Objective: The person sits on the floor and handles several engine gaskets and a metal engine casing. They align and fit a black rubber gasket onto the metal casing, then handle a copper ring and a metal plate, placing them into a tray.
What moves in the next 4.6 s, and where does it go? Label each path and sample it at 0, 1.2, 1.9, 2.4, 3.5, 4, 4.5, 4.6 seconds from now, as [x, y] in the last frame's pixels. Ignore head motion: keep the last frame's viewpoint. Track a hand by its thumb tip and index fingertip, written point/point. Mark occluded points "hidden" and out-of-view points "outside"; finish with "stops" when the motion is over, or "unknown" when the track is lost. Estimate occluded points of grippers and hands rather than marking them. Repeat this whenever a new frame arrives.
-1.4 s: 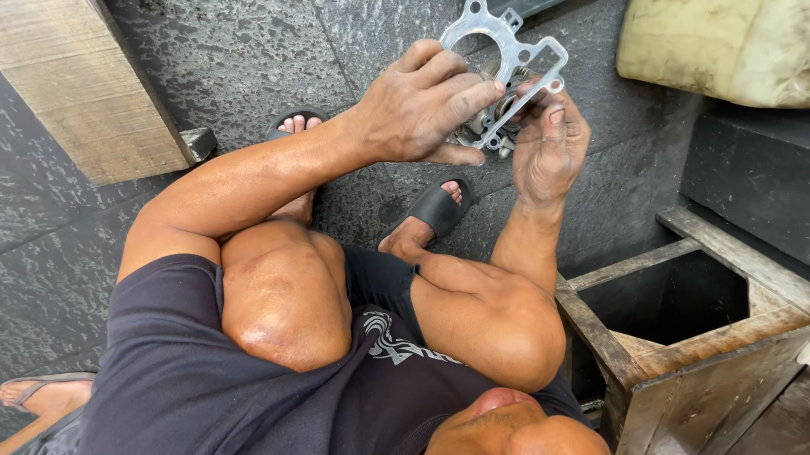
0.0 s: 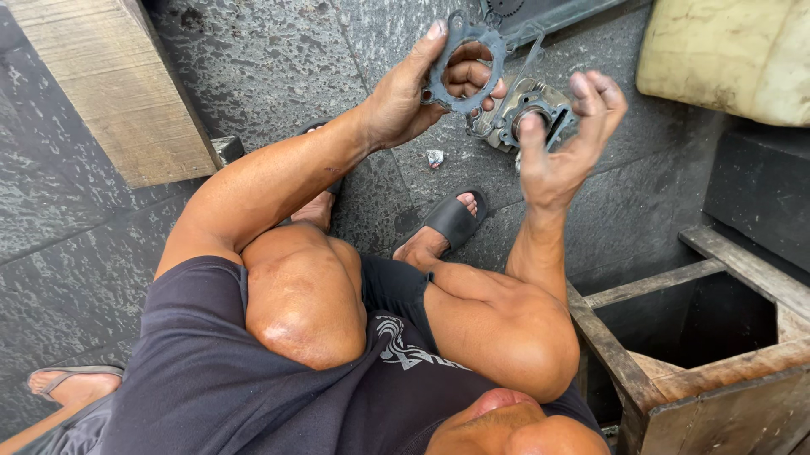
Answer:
grey metal cylinder gasket: [473, 68] [475, 69] [440, 55] [448, 70] [531, 9] stops
left hand: [434, 32]/[495, 56] [437, 47]/[495, 48] [376, 27]/[439, 32] [393, 41]/[447, 54] [382, 19]/[415, 41] [362, 1]/[397, 27] [363, 5]/[395, 30] [384, 16]/[402, 32]
right hand: [530, 117]/[558, 93] [439, 141]/[472, 42] [478, 120]/[488, 91] [473, 131]/[463, 125] [547, 67]/[553, 83] unknown

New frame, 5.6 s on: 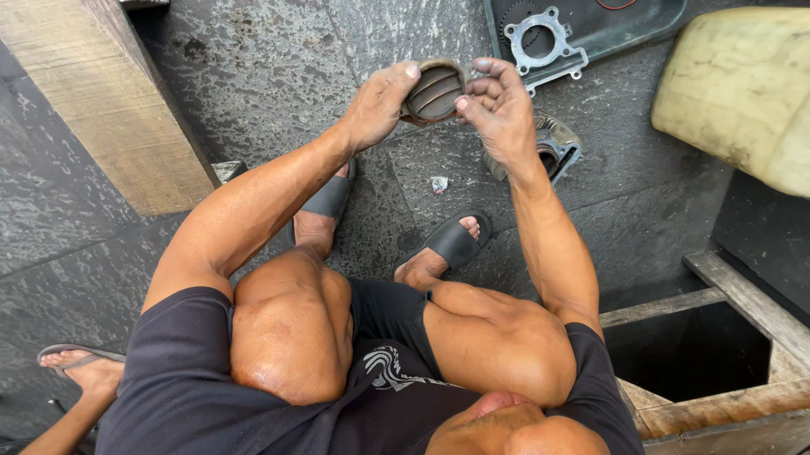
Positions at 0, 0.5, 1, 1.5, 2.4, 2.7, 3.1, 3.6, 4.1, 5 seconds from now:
round ribbed metal engine cover: [434, 92] [424, 115] [431, 71] [478, 12] [423, 80] [421, 86] [420, 87] [424, 99] [414, 108] [396, 124]
left hand: [414, 63]/[437, 75] [421, 67]/[427, 94] [437, 32]/[437, 38] outside/[426, 9] [442, 9]/[474, 61] [447, 21]/[475, 69] [447, 33]/[466, 77] [449, 62]/[456, 83] [439, 65]/[452, 88] [415, 75]/[434, 111]
right hand: [461, 102]/[474, 68] [441, 116]/[450, 87] [443, 58]/[455, 24] [490, 13]/outside [440, 53]/[445, 37] [438, 57]/[444, 43] [438, 63]/[443, 50] [446, 63]/[444, 64] [431, 85]/[436, 74] [409, 106]/[416, 94]

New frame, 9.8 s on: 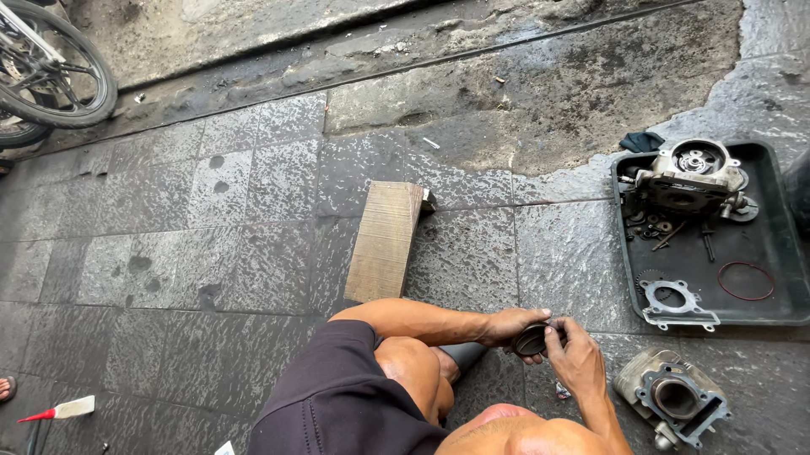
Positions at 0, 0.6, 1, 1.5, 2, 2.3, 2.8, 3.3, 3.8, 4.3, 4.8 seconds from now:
round ribbed metal engine cover: [532, 339] [533, 333] [533, 336] [534, 336] [534, 336] [535, 336] [536, 337] [537, 339] [538, 340] [539, 343] [552, 343]
left hand: [553, 307]/[560, 343] [550, 301]/[555, 335] [552, 305]/[556, 339] [553, 302]/[560, 336] [555, 298]/[563, 337] [556, 296]/[568, 337] [555, 297]/[570, 339] [558, 302]/[569, 343] [560, 301]/[570, 341] [564, 305]/[571, 348] [572, 303]/[587, 344]
right hand: [549, 329]/[554, 325] [552, 317]/[554, 319] [554, 321]/[558, 323] [554, 322]/[557, 325] [551, 321]/[556, 322] [551, 323]/[555, 320] [551, 327]/[557, 321] [552, 330]/[556, 323] [552, 331]/[557, 324] [555, 334]/[559, 328] [571, 333]/[577, 328]

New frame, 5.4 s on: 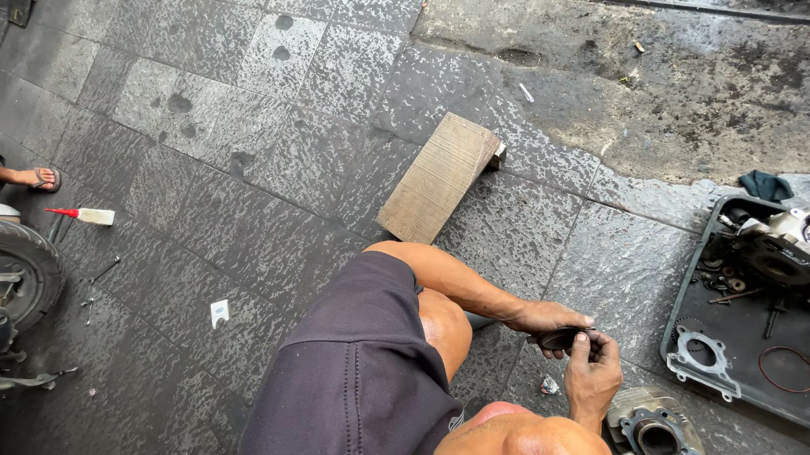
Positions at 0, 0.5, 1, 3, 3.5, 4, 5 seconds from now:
round ribbed metal engine cover: [561, 337] [560, 331] [559, 331] hidden [526, 347] [538, 340] [570, 323]
small crumpled sealant tube: [549, 385] [549, 385] [549, 385] [549, 385] [560, 394] [602, 381] [629, 368]
left hand: [609, 319]/[598, 353] [606, 319]/[596, 337] [604, 312]/[592, 337] unknown
right hand: [583, 335]/[587, 335] [582, 328]/[577, 331] [580, 329]/[581, 329] [532, 424]/[558, 428] [523, 402]/[552, 400] [546, 387]/[579, 389] [570, 388]/[597, 376]

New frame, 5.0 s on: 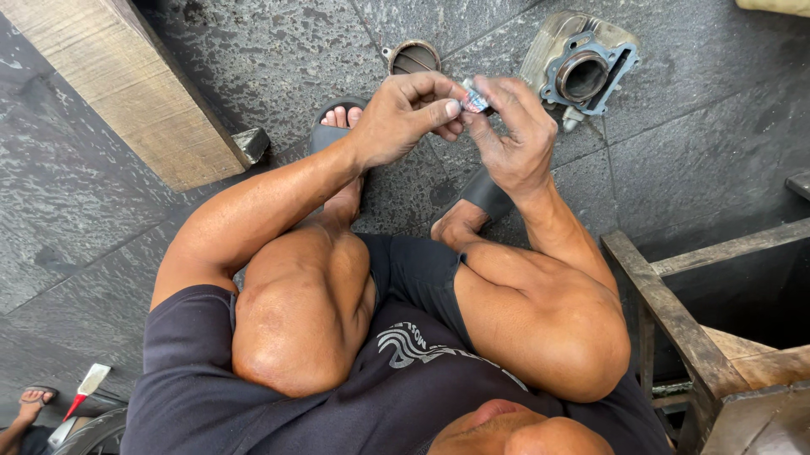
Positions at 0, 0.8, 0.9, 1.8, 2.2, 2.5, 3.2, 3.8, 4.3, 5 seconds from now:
small crumpled sealant tube: [473, 99] [467, 104] [481, 98] [440, 120] [449, 97] [462, 113] [448, 168] [406, 240] [402, 238] [418, 229]
left hand: [456, 106]/[466, 98] [485, 94]/[488, 61] [500, 70]/[510, 33] [475, 56]/[486, 29] [458, 74]/[469, 28] [467, 77]/[478, 35] [477, 79]/[496, 48] [485, 159]/[495, 123] [488, 167]/[501, 131] [493, 159]/[504, 129]
right hand: [473, 111]/[483, 77] [500, 87]/[492, 65] [512, 53]/[508, 39] [515, 45]/[532, 24] [506, 14]/outside [505, 32]/[516, 12] [484, 68]/[485, 60] [477, 167]/[496, 158] [495, 150]/[506, 155] [501, 145]/[511, 149]

